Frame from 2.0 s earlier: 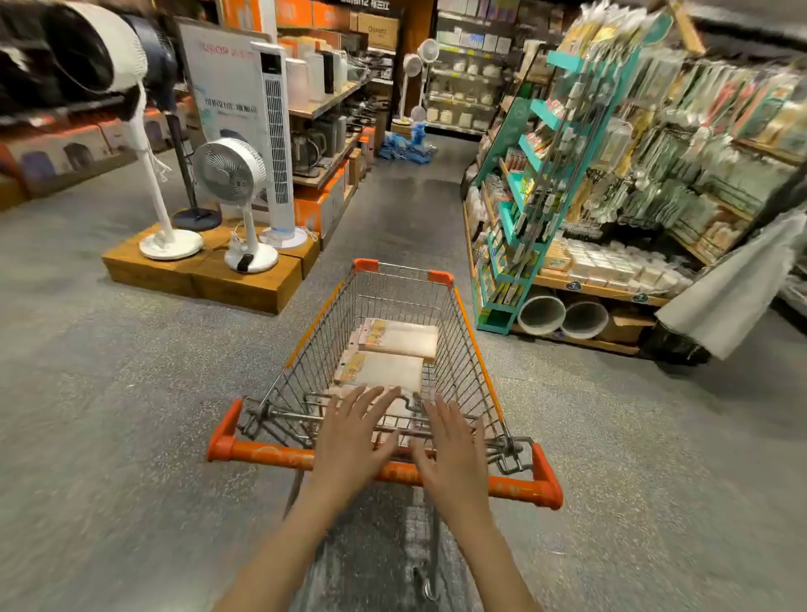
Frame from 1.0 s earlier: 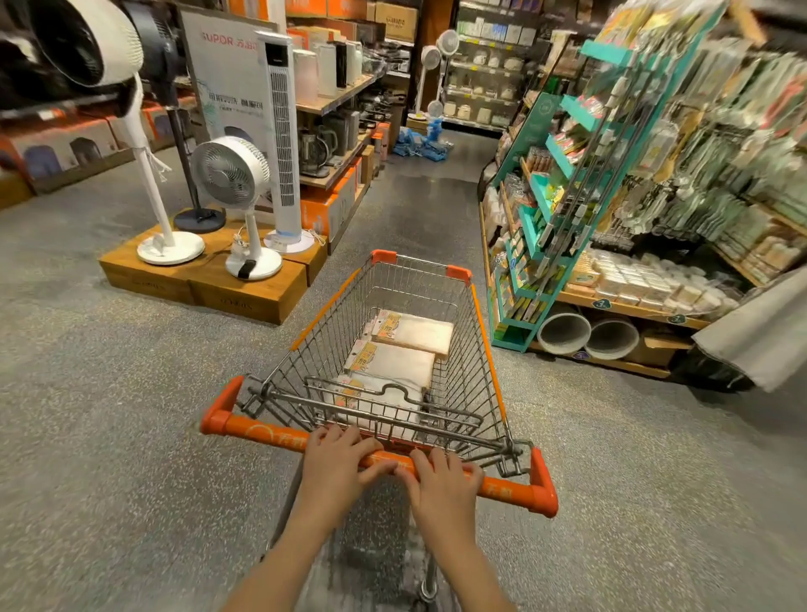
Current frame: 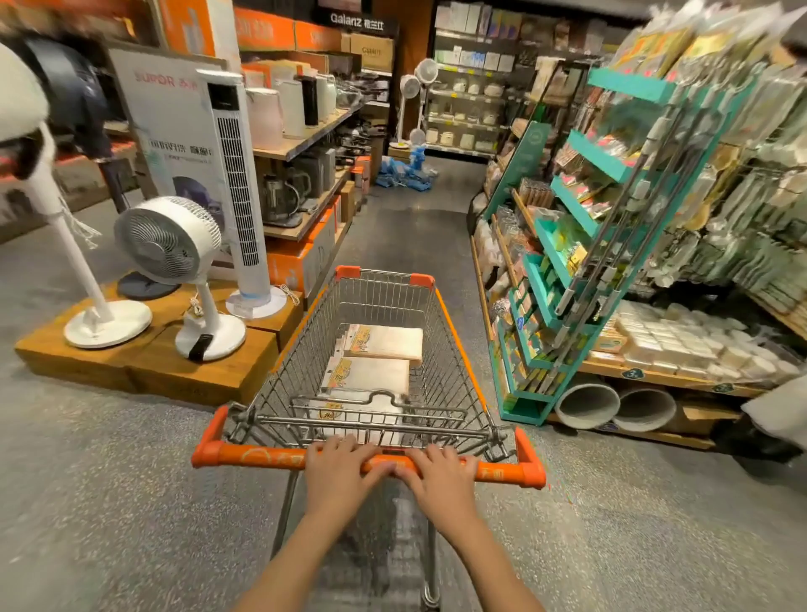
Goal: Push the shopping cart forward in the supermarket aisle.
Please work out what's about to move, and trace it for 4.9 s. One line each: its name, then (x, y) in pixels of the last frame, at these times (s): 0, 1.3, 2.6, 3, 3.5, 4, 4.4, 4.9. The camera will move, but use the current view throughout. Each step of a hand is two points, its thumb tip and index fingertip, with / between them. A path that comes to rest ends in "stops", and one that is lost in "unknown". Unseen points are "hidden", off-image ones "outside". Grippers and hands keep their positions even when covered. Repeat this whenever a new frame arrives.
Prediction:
orange-trimmed wire shopping cart: (376, 379) (364, 235) (374, 189) (376, 180) (379, 173) (382, 166) stops
left hand: (392, 459)/(376, 449) (366, 239)/(360, 246) (373, 174)/(368, 184) (373, 166)/(369, 172) (378, 155)/(373, 162) (383, 142)/(379, 151) stops
right hand: (397, 463)/(405, 452) (367, 246)/(374, 248) (374, 179)/(377, 183) (375, 167)/(379, 173) (379, 158)/(382, 162) (383, 149)/(386, 153) (384, 146)/(387, 151) (386, 141)/(389, 150)

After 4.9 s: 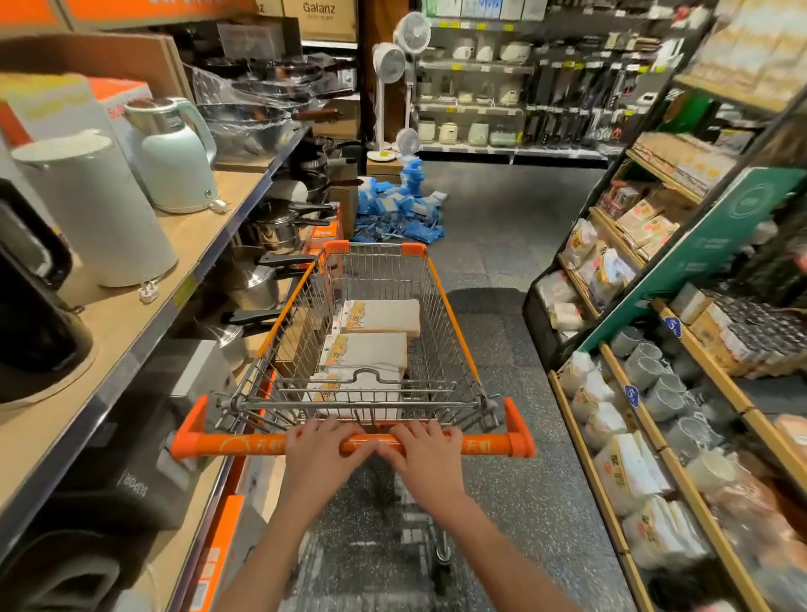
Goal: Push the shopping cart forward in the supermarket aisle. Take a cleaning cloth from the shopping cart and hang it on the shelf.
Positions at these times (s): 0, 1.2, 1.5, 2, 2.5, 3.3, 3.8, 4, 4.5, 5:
orange-trimmed wire shopping cart: (366, 351) (353, 339) stops
left hand: (376, 436)/(361, 432) (510, 287)/(494, 266) (479, 265)/(458, 246) (417, 240)/(395, 225) (366, 259)/(342, 257) (370, 318)/(345, 319) stops
right hand: (381, 441)/(396, 446) (530, 281)/(516, 261) (497, 259)/(484, 240) (437, 232)/(423, 217) (379, 262)/(362, 255) (363, 316)/(341, 312) (361, 319)/(343, 312) (360, 318)/(340, 315) (370, 318)/(343, 317) (368, 311)/(340, 303)

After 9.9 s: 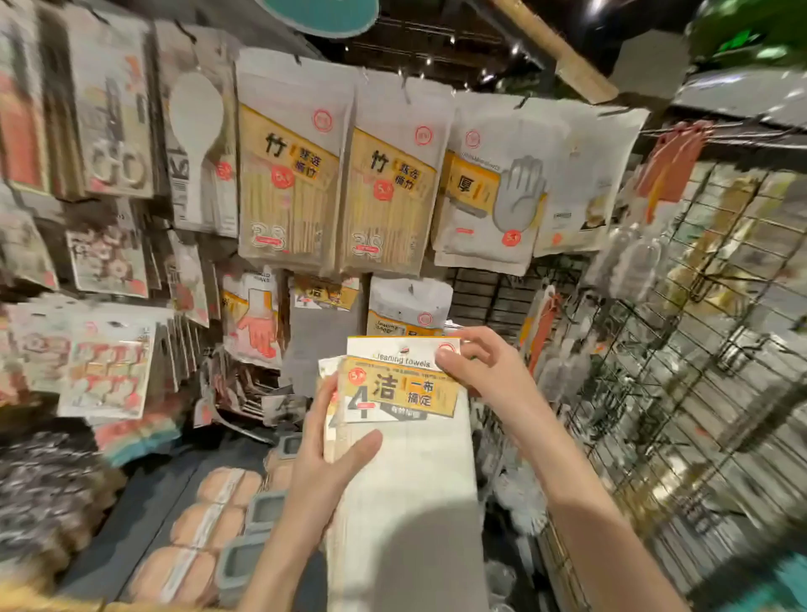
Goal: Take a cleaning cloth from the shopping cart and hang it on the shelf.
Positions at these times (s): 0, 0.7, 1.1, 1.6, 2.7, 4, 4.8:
white cleaning cloth pack with yellow label: (406, 480) (499, 481) (491, 483) (486, 493) (445, 461) (443, 441) (443, 434)
white cleaning cloth pack with yellow label: (328, 442) (425, 477) (428, 482) (421, 497) (372, 514) (395, 513) (398, 515)
stack of white cleaning cloth packs: hidden hidden hidden hidden (367, 515) (390, 515) (394, 516)
left hand: (383, 447)/(339, 376) (435, 445)/(417, 403) (425, 446)/(404, 402) (425, 470)/(408, 424) (351, 478)/(330, 437) (375, 482)/(353, 440) (380, 484)/(357, 443)
right hand: (434, 352)/(444, 336) (514, 413)/(527, 403) (511, 418)/(520, 407) (482, 431)/(490, 425) (449, 408)/(449, 404) (452, 406)/(447, 400) (442, 405)/(438, 400)

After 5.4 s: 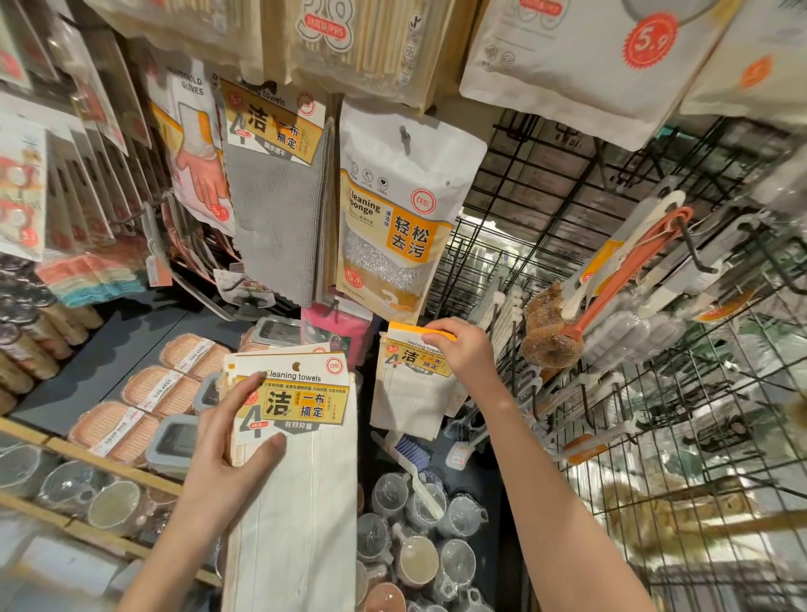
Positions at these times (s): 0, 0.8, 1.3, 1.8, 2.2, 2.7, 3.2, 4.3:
white cleaning cloth pack with yellow label: (412, 381) (418, 393) (419, 395) (408, 376) (411, 352) (414, 318) stops
white cleaning cloth pack with yellow label: (294, 490) (303, 487) (305, 491) (300, 491) (299, 489) (325, 478) (329, 489) (397, 431)
stack of white cleaning cloth packs: (288, 490) (297, 487) (299, 491) (293, 491) (292, 489) (315, 478) (280, 482) (266, 479)
left hand: (287, 441)/(269, 373) (294, 443)/(279, 376) (303, 442)/(281, 380) (299, 443)/(272, 379) (294, 437)/(271, 376) (314, 420)/(267, 347) (327, 427)/(290, 355) (254, 405)/(235, 358)
right hand: (425, 333)/(422, 332) (429, 326)/(422, 328) (434, 331)/(428, 333) (453, 339)/(436, 333) (450, 344)/(443, 322) (399, 348)/(392, 330) (365, 377)/(376, 354) (443, 344)/(449, 327)

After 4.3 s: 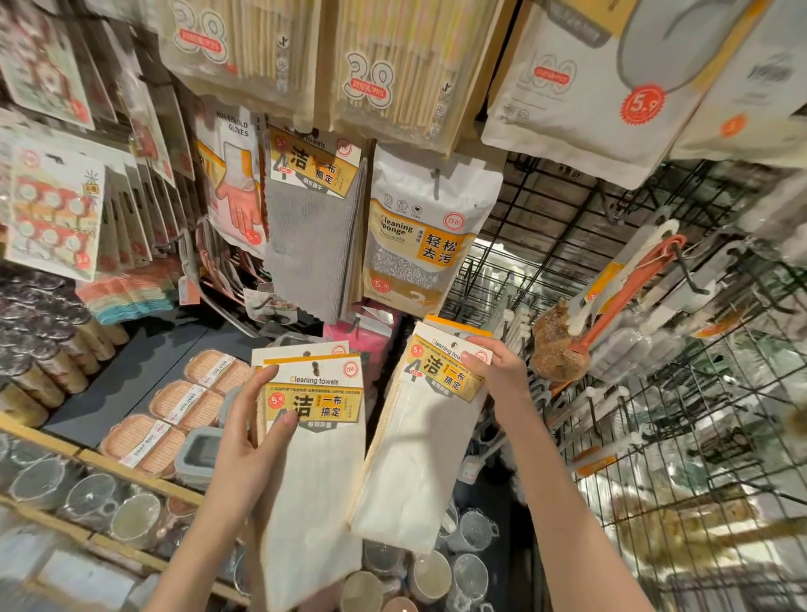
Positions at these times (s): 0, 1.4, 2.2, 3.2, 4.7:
white cleaning cloth pack with yellow label: (420, 439) (437, 402) (436, 400) (433, 393) (433, 377)
stack of white cleaning cloth packs: (309, 480) (320, 468) (325, 461) (333, 469) (340, 492)
left hand: (295, 412)/(280, 370) (304, 413)/(289, 372) (308, 411)/(291, 370) (315, 416)/(299, 375) (326, 430)/(308, 385)
right hand: (461, 358)/(466, 342) (465, 348)/(471, 335) (451, 343)/(455, 336) (455, 358)/(459, 347) (461, 339)/(465, 328)

